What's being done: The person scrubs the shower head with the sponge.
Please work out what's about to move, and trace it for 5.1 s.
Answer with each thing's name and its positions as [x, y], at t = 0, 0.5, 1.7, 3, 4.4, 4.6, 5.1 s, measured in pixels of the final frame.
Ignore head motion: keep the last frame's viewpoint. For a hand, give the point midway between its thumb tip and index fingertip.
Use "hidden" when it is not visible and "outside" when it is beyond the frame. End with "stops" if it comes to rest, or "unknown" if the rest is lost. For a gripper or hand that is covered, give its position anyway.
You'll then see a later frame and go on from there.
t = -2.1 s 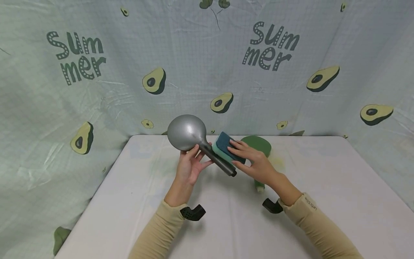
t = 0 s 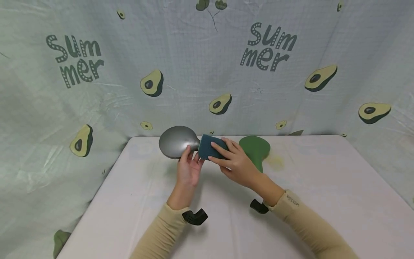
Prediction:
gray metallic shower head: [188, 143] [188, 143] [193, 142] [196, 143] [188, 142] [189, 142] [180, 139]
blue and teal sponge: [213, 148] [213, 149] [223, 149] [221, 148] [215, 151] [209, 149] [225, 153]
left hand: [187, 143] [187, 143] [191, 143] [194, 146] [187, 143] [189, 144] [174, 139]
right hand: [212, 161] [212, 162] [224, 150] [222, 154] [214, 162] [209, 161] [225, 162]

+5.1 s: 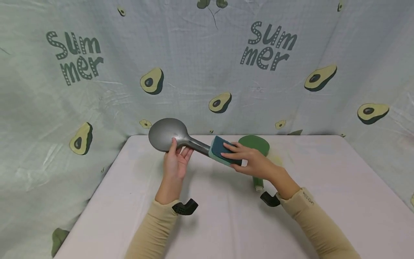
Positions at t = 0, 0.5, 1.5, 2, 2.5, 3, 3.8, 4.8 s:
blue and teal sponge: [224, 152] [221, 147] [226, 143] [233, 145] [228, 144] [227, 142] [225, 142] [220, 143]
left hand: [173, 137] [178, 138] [177, 138] [176, 139] [177, 138] [178, 139] [180, 139] [182, 140]
right hand: [224, 161] [221, 155] [227, 153] [233, 155] [227, 155] [227, 153] [225, 154] [218, 153]

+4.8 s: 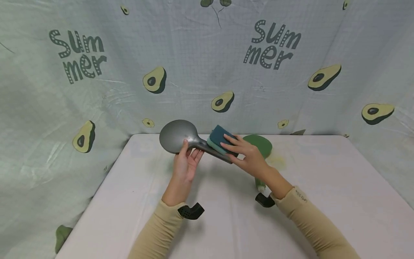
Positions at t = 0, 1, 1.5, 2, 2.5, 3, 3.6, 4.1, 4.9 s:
gray metallic shower head: [189, 139] [177, 141] [173, 141] [175, 141] [177, 141] [177, 141] [181, 143] [179, 144] [169, 144]
blue and teal sponge: [223, 142] [218, 149] [233, 144] [231, 143] [238, 142] [246, 137] [262, 134] [266, 134] [270, 134]
left hand: [185, 139] [174, 141] [168, 140] [170, 140] [172, 140] [177, 139] [183, 145] [181, 149] [166, 148]
right hand: [221, 152] [219, 161] [233, 155] [231, 154] [237, 152] [243, 145] [257, 140] [261, 142] [265, 142]

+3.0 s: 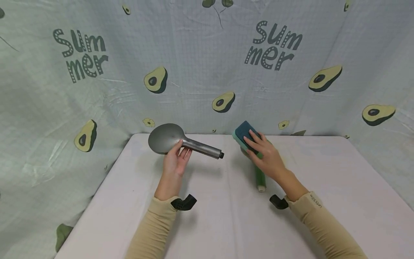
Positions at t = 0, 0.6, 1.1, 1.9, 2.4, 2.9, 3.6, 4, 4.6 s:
gray metallic shower head: [178, 140] [182, 143] [180, 144] [170, 144] [164, 144] [161, 147] [156, 153] stops
blue and teal sponge: [246, 137] [263, 134] [266, 135] [271, 135] [274, 134] [276, 135] [284, 137] [288, 137] [296, 137]
left hand: [178, 139] [183, 144] [181, 148] [166, 148] [161, 148] [152, 150] [148, 155] [149, 156] [143, 153]
right hand: [244, 146] [257, 141] [262, 142] [266, 142] [268, 141] [270, 142] [278, 141] [282, 140] [290, 141]

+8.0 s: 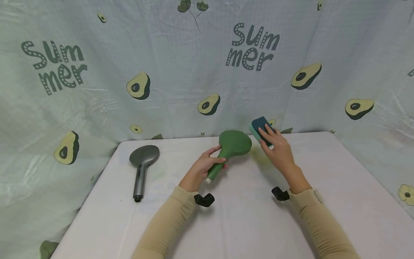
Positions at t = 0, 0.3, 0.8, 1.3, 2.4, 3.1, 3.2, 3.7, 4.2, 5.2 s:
green shower head: [230, 149] [228, 148] [224, 148] [223, 148] [224, 151] [226, 151] [226, 150] [226, 148] [224, 147] [216, 147]
blue and teal sponge: [262, 131] [255, 133] [247, 137] [245, 136] [242, 138] [249, 136] [248, 134] [247, 133] [248, 133] [234, 142]
left hand: [221, 153] [218, 153] [214, 152] [209, 153] [210, 156] [211, 157] [211, 156] [212, 154] [210, 154] [205, 153]
right hand: [258, 135] [252, 139] [245, 143] [244, 143] [241, 145] [247, 141] [247, 140] [244, 142] [246, 141] [235, 152]

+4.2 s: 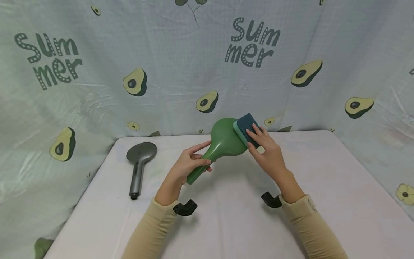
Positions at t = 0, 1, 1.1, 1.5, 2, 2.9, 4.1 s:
green shower head: [222, 145] [214, 145] [215, 144] [221, 146] [224, 154] [234, 159] [230, 164]
blue and teal sponge: [246, 130] [232, 139] [234, 138] [247, 132] [239, 137] [253, 134] [233, 143]
left hand: [207, 152] [203, 151] [203, 151] [206, 153] [212, 159] [218, 165] [219, 165]
right hand: [244, 139] [233, 150] [234, 149] [245, 140] [238, 145] [249, 140] [232, 151]

